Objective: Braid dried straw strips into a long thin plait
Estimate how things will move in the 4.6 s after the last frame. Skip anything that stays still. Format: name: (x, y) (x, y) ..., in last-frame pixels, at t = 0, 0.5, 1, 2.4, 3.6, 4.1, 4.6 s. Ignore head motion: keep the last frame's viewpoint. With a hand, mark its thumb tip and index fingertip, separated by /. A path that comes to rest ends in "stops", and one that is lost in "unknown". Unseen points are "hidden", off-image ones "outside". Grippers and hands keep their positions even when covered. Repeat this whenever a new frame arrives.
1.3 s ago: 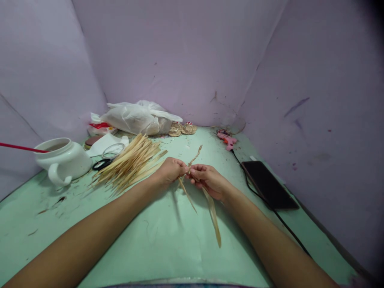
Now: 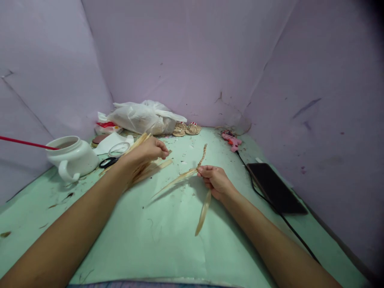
left hand: (168, 158)/(168, 156) (170, 165)/(171, 166) (189, 176)/(184, 180) (192, 178)/(191, 178) (198, 190)/(200, 187) (189, 163)/(191, 166) unknown

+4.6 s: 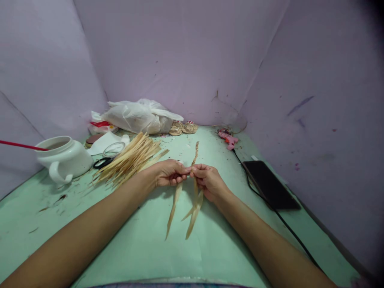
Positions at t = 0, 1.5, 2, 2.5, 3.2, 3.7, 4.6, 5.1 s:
braided straw plait with loose ends: (193, 167) (190, 170) (187, 166) (184, 166) (199, 179) (199, 179) (193, 165) (193, 168)
right hand: (190, 170)/(193, 172) (190, 172)/(189, 173) (191, 179)/(189, 180) (191, 168)/(191, 175) (195, 158)/(193, 163) (205, 152)/(203, 161) (195, 162)/(191, 168) (191, 173)/(191, 179)

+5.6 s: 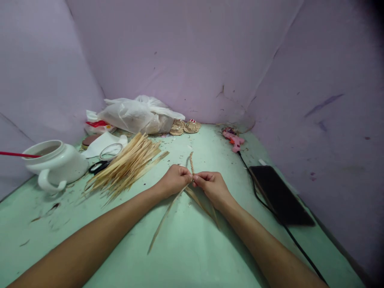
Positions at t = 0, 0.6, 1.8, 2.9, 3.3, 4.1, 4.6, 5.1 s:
left hand: (193, 177)/(192, 185) (196, 201)/(199, 198) (187, 181)/(188, 183) (191, 179)/(192, 183) (192, 181)/(191, 186) (198, 192)/(200, 190) (194, 180)/(189, 185) (185, 181)/(185, 187)
right hand: (193, 177)/(193, 185) (194, 173)/(193, 173) (195, 179)/(191, 181) (190, 177)/(190, 183) (192, 176)/(193, 186) (195, 174)/(193, 174) (188, 179)/(188, 177) (192, 179)/(190, 182)

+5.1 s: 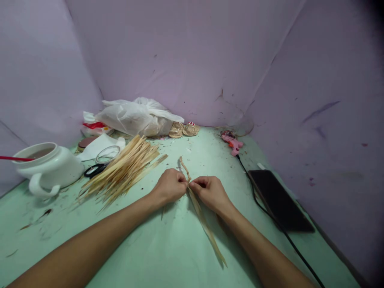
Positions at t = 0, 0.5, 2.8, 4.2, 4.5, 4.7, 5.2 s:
braided straw plait with loose ends: (188, 182) (187, 181) (202, 193) (185, 141) (188, 147) stops
right hand: (191, 184)/(189, 187) (186, 198)/(181, 201) (217, 161)/(215, 165) (195, 138)/(194, 139) (192, 142)/(190, 144) (190, 143)/(188, 145) (191, 144)/(186, 143)

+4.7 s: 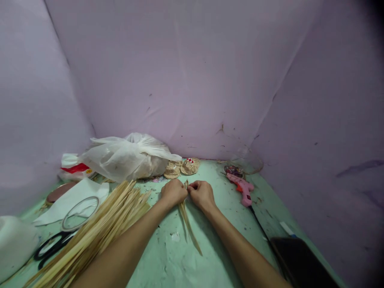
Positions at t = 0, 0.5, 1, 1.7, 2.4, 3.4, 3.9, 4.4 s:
left hand: (184, 190)/(182, 193) (184, 190)/(182, 193) (181, 191)/(181, 194) (181, 191)/(181, 194) (181, 191)/(181, 195) (182, 191)/(181, 196) (186, 185)/(183, 187) (186, 197)/(186, 194)
right hand: (190, 187)/(188, 189) (191, 189)/(185, 187) (188, 189)/(184, 187) (185, 177)/(183, 177) (187, 182)/(185, 178) (189, 184)/(190, 184) (188, 185)/(184, 179) (190, 184)/(186, 181)

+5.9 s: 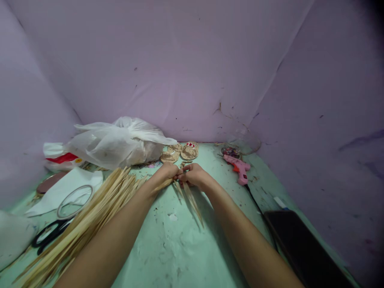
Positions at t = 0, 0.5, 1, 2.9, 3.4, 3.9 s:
braided straw plait with loose ends: (179, 176) (180, 171) (179, 173) (179, 169) stops
right hand: (179, 178)/(177, 174) (192, 163)/(189, 161) (181, 165)/(184, 165) (184, 165)/(181, 162) (185, 164)/(183, 162) (187, 166)/(183, 168)

